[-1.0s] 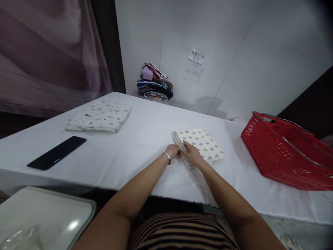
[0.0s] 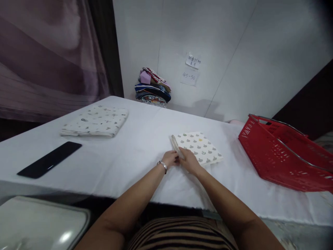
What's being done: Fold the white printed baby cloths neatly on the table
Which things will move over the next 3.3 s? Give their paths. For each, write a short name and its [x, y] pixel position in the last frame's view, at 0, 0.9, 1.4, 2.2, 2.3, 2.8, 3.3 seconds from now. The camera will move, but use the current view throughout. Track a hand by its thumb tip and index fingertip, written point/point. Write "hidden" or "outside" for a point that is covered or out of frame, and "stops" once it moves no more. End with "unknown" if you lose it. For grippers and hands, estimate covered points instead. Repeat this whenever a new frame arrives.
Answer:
folded white cloth with gray prints and a yellow spot: [197, 148] [198, 149] [198, 148] [196, 151] [196, 151] [192, 150] [179, 136]
left hand: [180, 153]/[181, 154] [185, 142]/[184, 137] unknown
right hand: [181, 159]/[176, 152] [177, 171]/[176, 159] [187, 154]/[186, 145] [208, 143]/[211, 142] [208, 143]/[209, 144] [204, 141]/[206, 138] [185, 131]/[185, 127]

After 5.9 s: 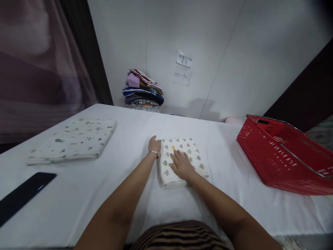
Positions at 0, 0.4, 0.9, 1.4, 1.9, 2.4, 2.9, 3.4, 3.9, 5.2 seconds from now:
folded white cloth with gray prints and a yellow spot: [183, 158] [178, 159] [180, 160] [180, 158] [168, 145] stops
right hand: [170, 164]/[170, 154] [179, 156]/[177, 151] [191, 151]/[192, 144] [194, 151]/[193, 149] [187, 151]/[190, 149] [188, 160]/[189, 153] [188, 160]/[189, 152] [188, 159]/[188, 152] [190, 153]/[189, 149] [186, 149]/[183, 150]

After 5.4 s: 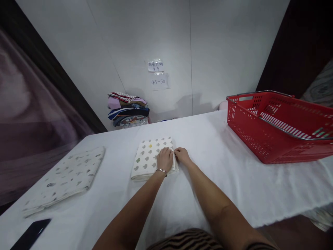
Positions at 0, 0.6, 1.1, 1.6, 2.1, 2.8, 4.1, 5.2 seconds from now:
left hand: [172, 152]/[172, 151] [175, 154]/[172, 148] [178, 156]/[173, 149] [177, 156]/[174, 150] [181, 177]/[173, 161] [135, 181]/[136, 175] [133, 181]/[136, 173] [144, 171]/[141, 171]
right hand: [175, 152]/[172, 153] [174, 149]/[172, 150] [173, 145]/[171, 146] [170, 141]/[169, 138] [164, 149]/[165, 142] [161, 162]/[162, 154] [157, 171]/[158, 162] [174, 158]/[176, 146]

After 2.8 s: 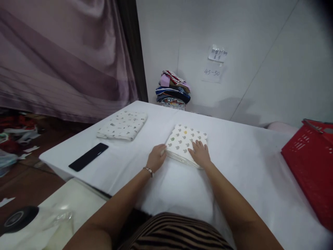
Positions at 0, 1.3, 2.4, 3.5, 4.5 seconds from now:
folded white cloth with gray prints and a yellow spot: [187, 144] [186, 144] [188, 146] [200, 159] [199, 161]
left hand: [166, 153]/[168, 148] [163, 151]/[166, 147] [174, 148]/[171, 147] [173, 146]/[173, 140] [174, 143]/[177, 139]
right hand: [190, 149]/[193, 143] [186, 155]/[188, 148] [204, 152]/[208, 143] [180, 178]/[181, 162] [179, 187]/[180, 167]

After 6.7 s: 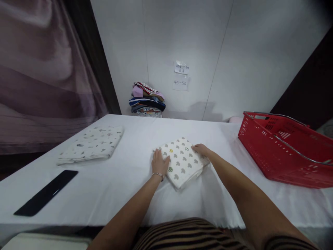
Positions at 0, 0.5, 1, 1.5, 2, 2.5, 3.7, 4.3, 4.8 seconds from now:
folded white cloth with gray prints and a yellow spot: [181, 161] [180, 159] [175, 158] [170, 156] [170, 156] [171, 157] [169, 156] [169, 159] [171, 160]
left hand: [169, 156]/[162, 150] [165, 152]/[161, 151] [162, 149]/[157, 150] [167, 150]/[165, 146] [182, 180]/[182, 168] [180, 174]/[181, 172] [159, 163]/[155, 156] [162, 155]/[157, 149] [162, 157]/[157, 149]
right hand: [192, 147]/[194, 149] [192, 149]/[195, 153] [190, 153]/[193, 151] [186, 158]/[190, 154] [185, 173]/[183, 174] [185, 175]/[183, 174] [167, 170]/[170, 157] [173, 150]/[179, 143] [159, 143]/[163, 136]

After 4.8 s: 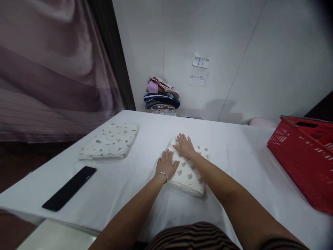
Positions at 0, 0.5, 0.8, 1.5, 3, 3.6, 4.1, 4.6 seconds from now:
folded white cloth with gray prints and a yellow spot: [187, 166] [187, 167] [186, 163] [187, 162] [195, 162] [199, 162] [198, 165] [209, 165]
left hand: [178, 161]/[172, 152] [178, 162]/[172, 152] [178, 161]/[171, 152] [178, 160]/[172, 151] [178, 151]/[177, 157] [186, 159]/[183, 159] [198, 162]/[194, 161] [208, 164]/[207, 165]
right hand: [175, 146]/[178, 138] [170, 147]/[172, 140] [176, 146]/[179, 139] [180, 182]/[185, 166] [211, 157]/[209, 155] [211, 152]/[213, 143] [201, 166]/[194, 153] [206, 178]/[207, 151]

